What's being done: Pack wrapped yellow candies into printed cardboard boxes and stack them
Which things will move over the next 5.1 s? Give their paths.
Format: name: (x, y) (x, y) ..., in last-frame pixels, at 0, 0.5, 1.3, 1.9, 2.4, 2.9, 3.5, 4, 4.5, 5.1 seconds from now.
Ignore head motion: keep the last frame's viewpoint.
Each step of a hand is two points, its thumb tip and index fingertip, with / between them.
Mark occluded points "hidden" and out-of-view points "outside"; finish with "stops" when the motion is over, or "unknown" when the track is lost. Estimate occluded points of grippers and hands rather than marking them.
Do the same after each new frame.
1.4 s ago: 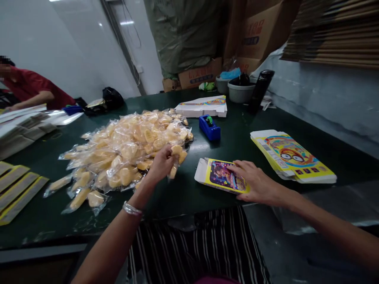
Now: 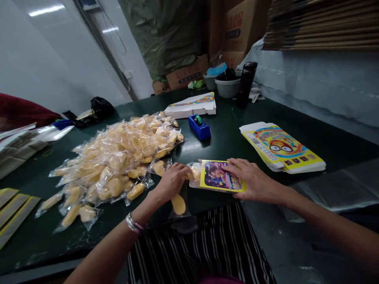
yellow printed candy box: (219, 176) (227, 179) (231, 167) (217, 173) (217, 173) (217, 173) (219, 171) (222, 178) (223, 175) (225, 176)
wrapped yellow candy: (178, 204) (178, 204) (178, 204) (178, 204) (178, 204) (178, 204) (188, 208) (196, 184) (201, 180) hidden
wrapped yellow candy: hidden hidden (183, 166) (167, 173) (214, 233) hidden hidden hidden hidden hidden
left hand: (183, 173)/(190, 174) (192, 173)/(197, 171) (186, 170)/(190, 165) (167, 168)/(173, 165) (219, 228)/(217, 209) (162, 167)/(166, 157) (180, 211)/(189, 200) (201, 180)/(191, 181) (203, 175)/(210, 175) (203, 183)/(215, 177)
right hand: (236, 194)/(222, 168) (243, 195)/(229, 169) (238, 186)/(234, 159) (167, 155)/(170, 160) (264, 235)/(253, 221) outside (229, 187)/(219, 161) (235, 192)/(223, 167) stops

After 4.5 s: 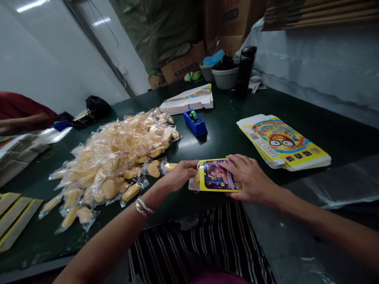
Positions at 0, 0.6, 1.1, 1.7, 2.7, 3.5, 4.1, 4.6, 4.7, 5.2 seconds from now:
yellow printed candy box: (218, 175) (220, 176) (218, 178) (217, 178) (217, 177) (190, 221) outside outside outside outside
wrapped yellow candy: (171, 166) (171, 166) (176, 168) (161, 178) (195, 183) hidden hidden hidden hidden hidden
wrapped yellow candy: (154, 168) (154, 168) (154, 169) (153, 169) (194, 175) hidden hidden hidden hidden hidden
left hand: (197, 175)/(205, 175) (197, 184)/(210, 177) (171, 173)/(177, 169) (159, 182)/(160, 175) (190, 182)/(193, 173) (163, 194)/(163, 186) (168, 274)/(169, 267) (165, 277)/(172, 281) (171, 278)/(172, 283) (174, 263)/(173, 271)
right hand: (229, 190)/(221, 164) (229, 190)/(221, 166) (226, 192)/(218, 166) (226, 191)/(218, 166) (226, 193)/(219, 165) (196, 197)/(194, 170) (202, 268)/(199, 258) (203, 277)/(200, 271) (203, 274)/(203, 276) (199, 255)/(198, 260)

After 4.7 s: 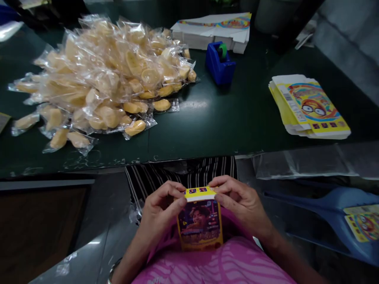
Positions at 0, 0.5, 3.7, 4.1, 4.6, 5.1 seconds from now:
yellow printed candy box: (200, 220) (198, 216) hidden (218, 132) (227, 139) (233, 140)
left hand: (183, 197)/(183, 200) (187, 187)/(185, 192) (154, 132)/(151, 117) (194, 137)/(197, 128) (200, 142)/(205, 135) (200, 147)/(199, 138)
right hand: (215, 196)/(214, 197) (212, 184)/(211, 187) unknown

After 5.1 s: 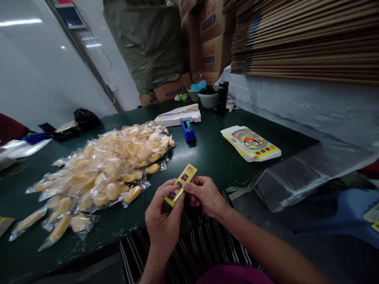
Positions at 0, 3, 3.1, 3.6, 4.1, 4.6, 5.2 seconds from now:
yellow printed candy box: (181, 185) outside stops
yellow printed candy box: (251, 142) hidden (204, 169) (182, 171) (184, 187) (186, 193) (191, 265)
left hand: (181, 193)/(178, 187) (175, 213)/(181, 203) (172, 202)/(174, 190) (165, 181)/(160, 172) (155, 194)/(148, 185) (166, 195)/(171, 189) (179, 268)/(192, 265)

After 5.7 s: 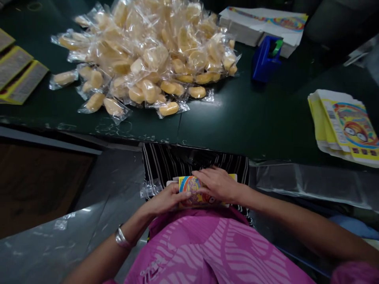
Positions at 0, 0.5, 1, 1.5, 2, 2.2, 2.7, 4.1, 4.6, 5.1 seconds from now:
yellow printed candy box: (198, 192) (204, 191) (218, 180) (215, 192) (218, 193) (224, 194) (228, 209) hidden hidden (252, 141)
left hand: (194, 196)/(200, 197) (164, 198)/(167, 201) (216, 194)/(204, 164) (215, 182)/(208, 169) (213, 186)/(194, 153) (214, 182)/(201, 154) (207, 174)/(208, 178) unknown
right hand: (195, 193)/(192, 176) (204, 205)/(205, 183) (224, 189)/(227, 171) (239, 189)/(224, 170) (240, 178)/(237, 150) (243, 183)/(240, 156) (245, 173)/(241, 176) unknown

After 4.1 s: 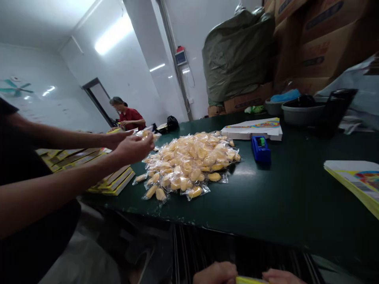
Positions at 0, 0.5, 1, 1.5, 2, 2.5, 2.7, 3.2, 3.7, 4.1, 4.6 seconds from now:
yellow printed candy box: hidden hidden (264, 221) (260, 215) (252, 209) (252, 210) (251, 210) (254, 210) (249, 189) (267, 172) (274, 183)

